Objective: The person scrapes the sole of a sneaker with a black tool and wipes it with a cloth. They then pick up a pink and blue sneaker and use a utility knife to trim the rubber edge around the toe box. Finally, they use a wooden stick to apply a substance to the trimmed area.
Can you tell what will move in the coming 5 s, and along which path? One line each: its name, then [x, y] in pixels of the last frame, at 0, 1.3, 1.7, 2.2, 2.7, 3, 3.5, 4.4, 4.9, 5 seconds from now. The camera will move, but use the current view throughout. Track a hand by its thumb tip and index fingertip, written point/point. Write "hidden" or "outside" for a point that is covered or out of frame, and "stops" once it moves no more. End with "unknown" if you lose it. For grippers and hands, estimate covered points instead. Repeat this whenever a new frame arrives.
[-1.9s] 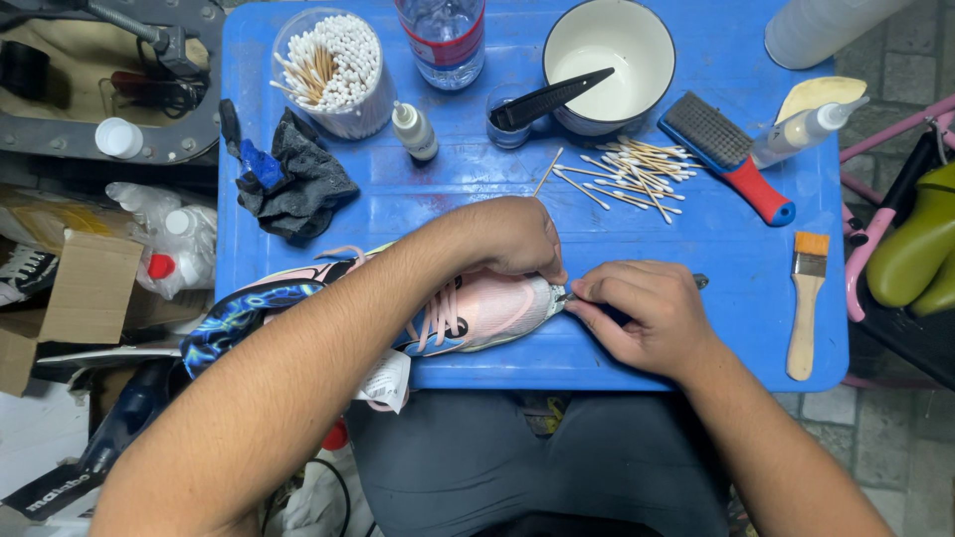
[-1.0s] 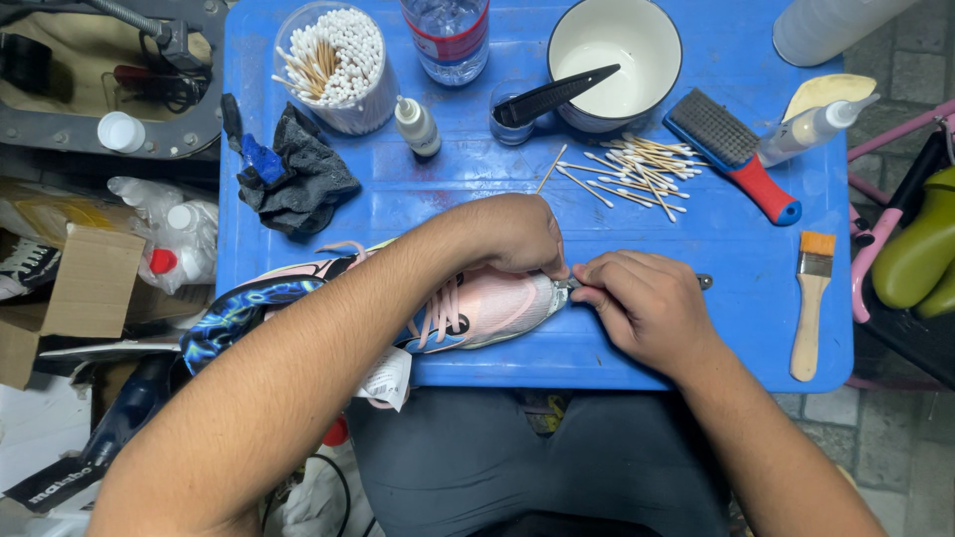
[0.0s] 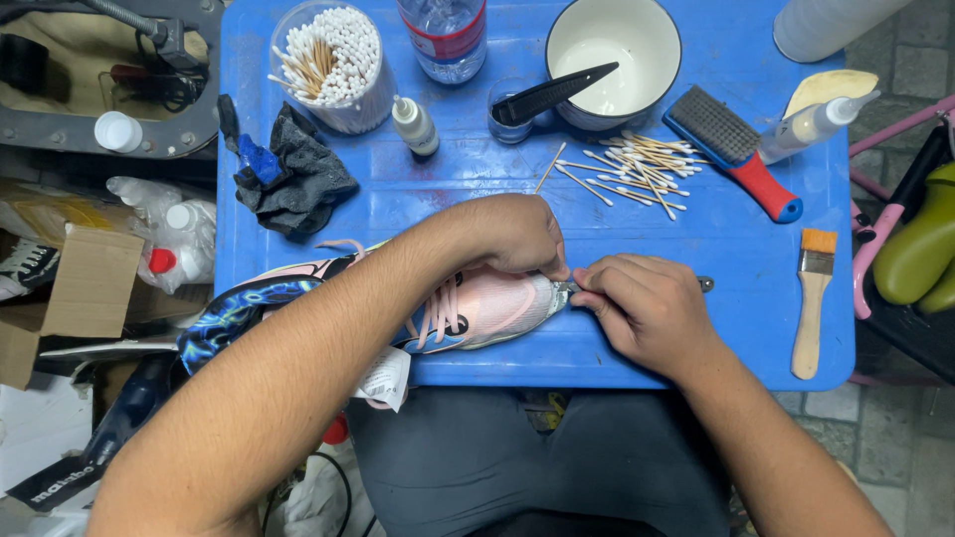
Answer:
pink and blue sneaker: [391, 309] [392, 312] [393, 311] [392, 311] [391, 312] [388, 311] [341, 310] [359, 304] stops
gray and red utility knife: [636, 285] [632, 289] [633, 294] [631, 291] [629, 292] [625, 298] [647, 299] [608, 290] stops
flat black tool: [552, 94] [552, 94] [552, 94] [552, 94] [552, 94] [552, 94] [552, 94] [552, 94] [477, 89] [475, 81]
left hand: [558, 280]/[555, 274] [562, 281]/[554, 281] [563, 280]/[554, 279] [561, 280]/[555, 280] [559, 282]/[554, 280] [562, 282]/[554, 280] [508, 301]/[505, 279] [528, 329]/[546, 299] stops
right hand: [573, 298]/[593, 291] [573, 302]/[590, 292] [571, 315]/[592, 302] [572, 304]/[590, 294] [571, 302]/[590, 294] [571, 319]/[592, 308] [592, 263]/[607, 251] [583, 116]/[621, 74] [458, 54]/[468, 38] [441, 54]/[470, 39]

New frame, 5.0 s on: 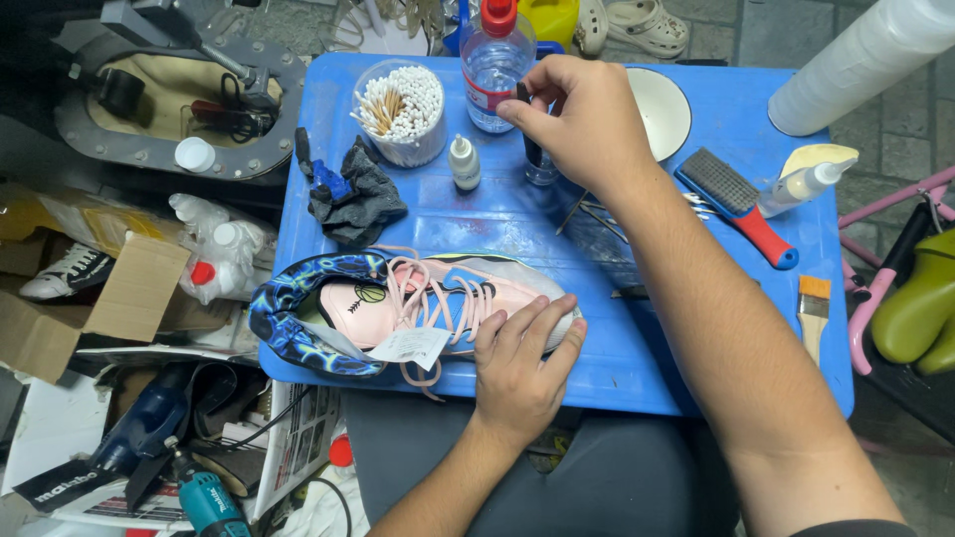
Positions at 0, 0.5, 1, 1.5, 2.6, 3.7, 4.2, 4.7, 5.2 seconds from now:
flat black tool: [531, 131] [539, 119] [543, 107] stops
wooden cotton swab: hidden hidden hidden [597, 227] [548, 165] [595, 289] [583, 285] [579, 273] [617, 224]
left hand: [566, 342]/[579, 321] [565, 340]/[576, 326] [563, 344]/[577, 328] [559, 343]/[578, 322] [580, 379]/[581, 350] [585, 355]/[588, 310] [574, 324]/[543, 260] [557, 333]/[552, 261] [562, 326]/[545, 250]
right hand: [504, 110]/[527, 100] [515, 102]/[549, 90] [602, 143]/[609, 137] [619, 243]/[632, 241] [564, 165]/[558, 160] [599, 296]/[604, 279] [584, 295]/[588, 276] [577, 282]/[580, 264] [616, 225]/[605, 219]

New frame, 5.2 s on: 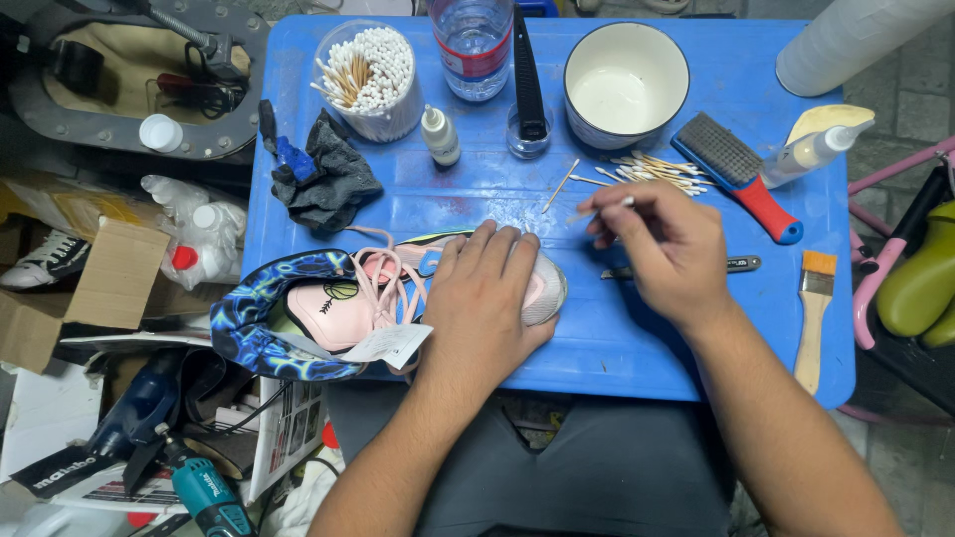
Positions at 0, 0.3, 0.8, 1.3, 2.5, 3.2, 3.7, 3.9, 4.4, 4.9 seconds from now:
wooden cotton swab: [609, 207] [541, 111] [580, 113] [580, 266] [573, 261] [507, 123] [587, 253] [581, 261] [575, 271] [590, 275]
left hand: [551, 316]/[532, 236] [549, 325]/[531, 240] [549, 320]/[526, 231] [549, 319]/[529, 234] [551, 312]/[527, 230] [547, 318]/[526, 228] [553, 308]/[523, 218] stops
right hand: [609, 208]/[597, 202] [543, 106]/[544, 98] [579, 123]/[580, 123] [584, 267]/[585, 263] [576, 256]/[574, 252] [505, 126]/[508, 111] [596, 250]/[590, 238] [585, 264]/[582, 254] [576, 279]/[572, 261] [591, 271]/[591, 262]

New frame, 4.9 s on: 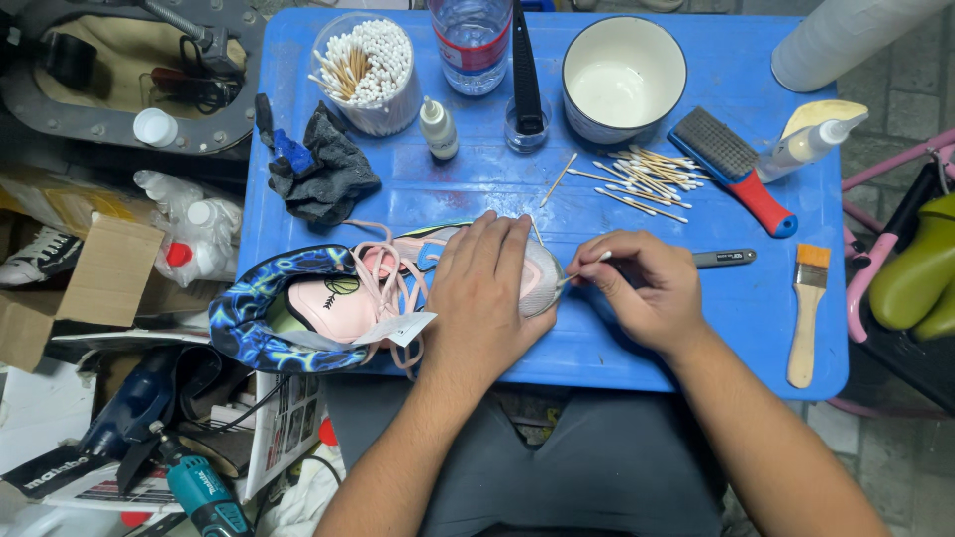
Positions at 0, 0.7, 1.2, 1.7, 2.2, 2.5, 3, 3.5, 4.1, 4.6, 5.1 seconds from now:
pink and blue sneaker: [385, 295] [408, 330] [408, 293] [414, 275] [412, 268] [412, 266] [408, 328] [480, 460] [532, 488] stops
gray and red utility knife: [686, 261] [686, 261] [673, 296] [670, 341] [662, 341] [683, 326] [630, 343] [648, 393] [651, 351] [659, 354] [710, 315]
wooden cotton swab: [583, 270] [648, 245] stops
left hand: [552, 302]/[524, 218] [515, 390]/[515, 322] [571, 281]/[541, 229] [586, 334]/[568, 266] [567, 345]/[576, 264] [526, 360]/[568, 258] [535, 378]/[570, 279] [605, 439]/[546, 362] [605, 399]/[580, 369] [590, 366]/[584, 359] [595, 369]/[588, 362]
right hand: [584, 268]/[584, 259] [657, 241]/[684, 214] [660, 303]/[664, 277] [652, 349]/[643, 315] [632, 345]/[629, 317] [639, 335]/[645, 303] [583, 346]/[579, 319] [614, 391]/[599, 379] [616, 359]/[603, 361] [631, 373]/[621, 349] [666, 361]/[628, 343]

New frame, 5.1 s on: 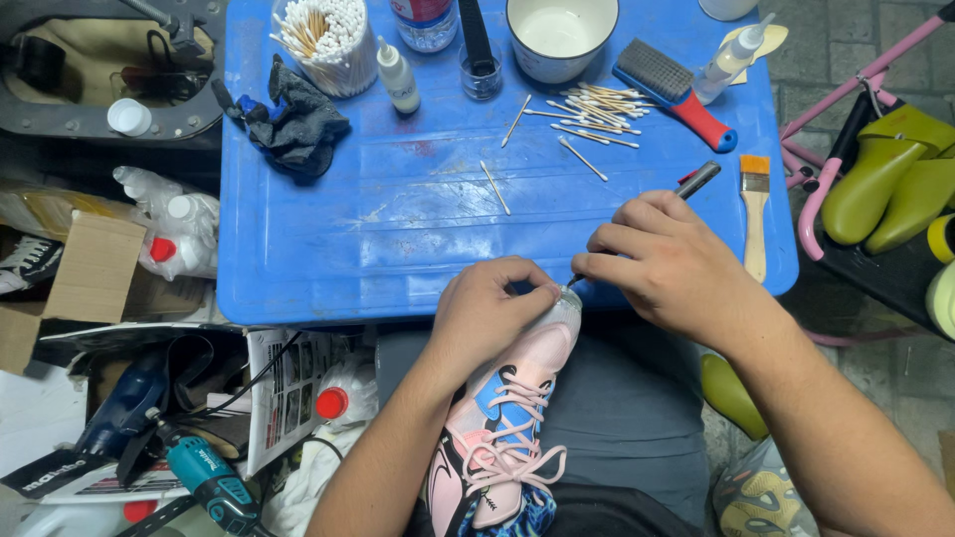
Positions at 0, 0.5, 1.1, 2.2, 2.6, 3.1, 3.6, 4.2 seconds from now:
gray and red utility knife: [648, 224] [643, 237] [643, 239] [644, 244] [643, 245] [644, 250] [642, 247] [657, 266]
right hand: [616, 275]/[578, 261] [605, 291]/[575, 273] [602, 288]/[573, 273] [601, 290]/[579, 275] [601, 291]/[579, 277] [607, 294]/[582, 280] [600, 289]/[575, 275] [619, 309]/[588, 292]

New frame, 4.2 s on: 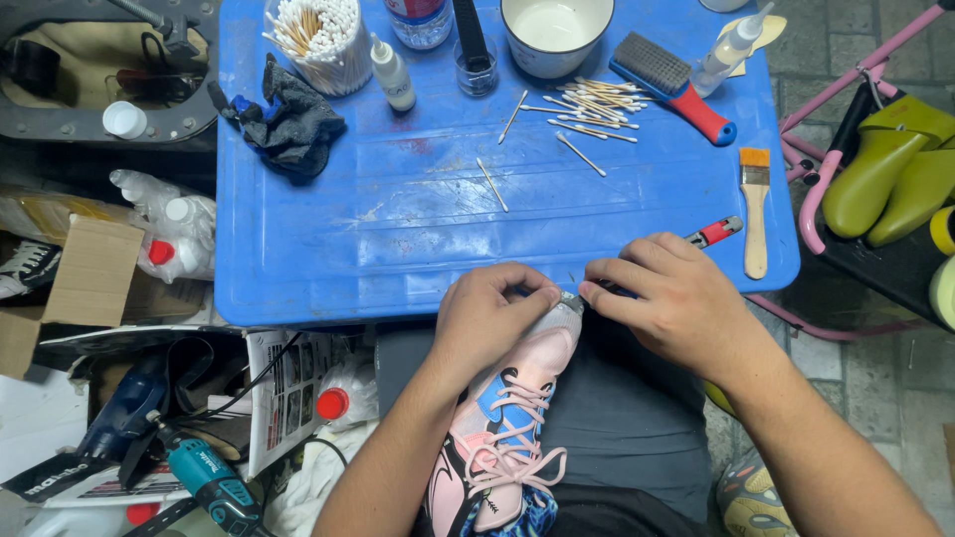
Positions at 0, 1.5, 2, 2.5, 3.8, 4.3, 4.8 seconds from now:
gray and red utility knife: [657, 261] [602, 317] [592, 309] [590, 297] [600, 300] [586, 289] [586, 297]
right hand: [619, 305]/[587, 288] [600, 321]/[597, 304] [594, 329]/[595, 304] [596, 316]/[588, 290] [604, 305]/[602, 285] [593, 301]/[591, 285] [595, 317]/[593, 297]

